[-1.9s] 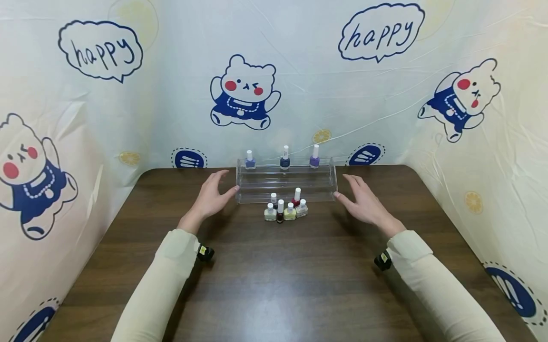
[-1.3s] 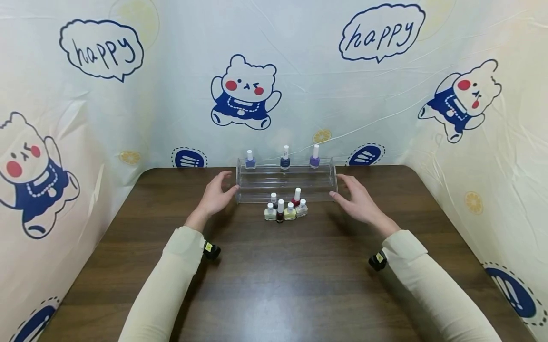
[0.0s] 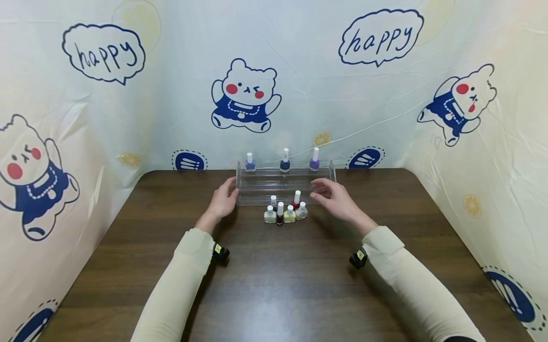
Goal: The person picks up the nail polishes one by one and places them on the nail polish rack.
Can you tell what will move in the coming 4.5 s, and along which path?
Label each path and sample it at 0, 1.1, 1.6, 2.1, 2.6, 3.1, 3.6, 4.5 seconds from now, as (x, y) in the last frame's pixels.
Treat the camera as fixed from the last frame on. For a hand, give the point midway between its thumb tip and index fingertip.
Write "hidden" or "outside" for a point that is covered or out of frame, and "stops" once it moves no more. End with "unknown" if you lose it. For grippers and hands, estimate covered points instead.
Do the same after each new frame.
red nail polish bottle: (296, 200) (296, 200) (296, 200) (296, 197) (299, 194) (303, 190) (305, 185) (313, 177)
right hand: (303, 190) (287, 194) (288, 192) (290, 188) (292, 184) (296, 180) (299, 174) (308, 166)

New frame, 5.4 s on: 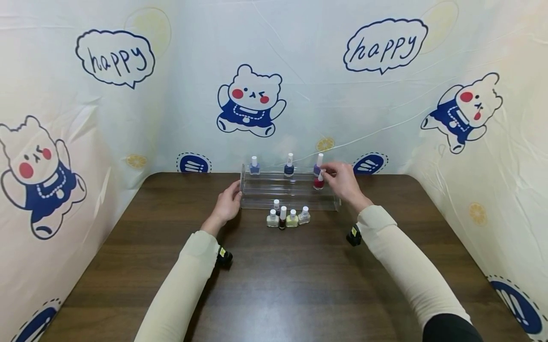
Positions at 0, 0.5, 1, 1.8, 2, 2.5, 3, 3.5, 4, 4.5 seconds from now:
right hand: (314, 170) (312, 171) (311, 171) (318, 171) (320, 172) (319, 176) (316, 183) (312, 191) (306, 199) (301, 207)

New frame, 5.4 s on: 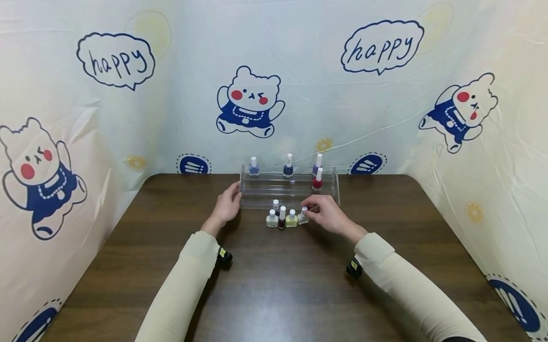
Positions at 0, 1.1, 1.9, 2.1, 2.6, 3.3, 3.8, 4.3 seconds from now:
clear nail polish bottle: (303, 217) (311, 208) (316, 197) stops
right hand: (294, 210) (303, 200) (310, 190) stops

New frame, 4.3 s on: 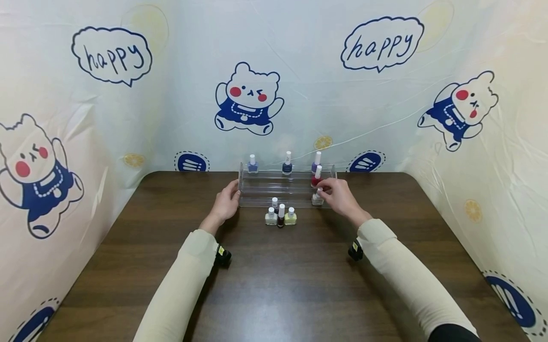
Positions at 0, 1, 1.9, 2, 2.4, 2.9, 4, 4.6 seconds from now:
right hand: (309, 190) (315, 192) (298, 202) (297, 202) (293, 203) (288, 205) (280, 212) (281, 209)

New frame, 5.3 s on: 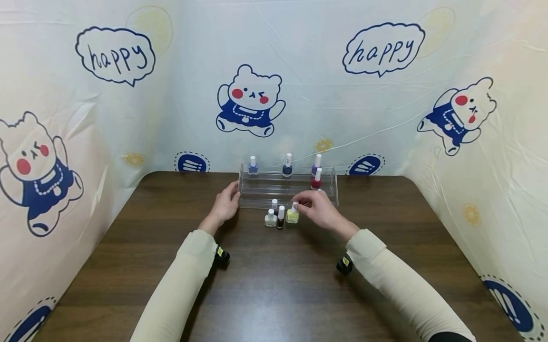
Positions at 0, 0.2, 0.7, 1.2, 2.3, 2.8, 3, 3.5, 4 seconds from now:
yellow nail polish bottle: (293, 215) (293, 214) (293, 212) (293, 208) (292, 199) (291, 197) (291, 196) stops
right hand: (285, 205) (286, 204) (285, 202) (285, 199) (283, 191) (283, 190) unknown

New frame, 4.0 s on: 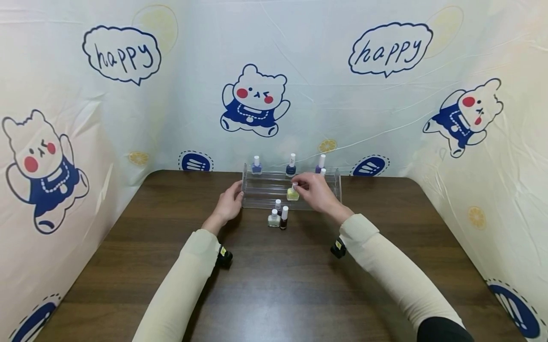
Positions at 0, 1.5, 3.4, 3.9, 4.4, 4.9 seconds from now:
right hand: (284, 185) (282, 174) (278, 203) (275, 209) (276, 209) (280, 205)

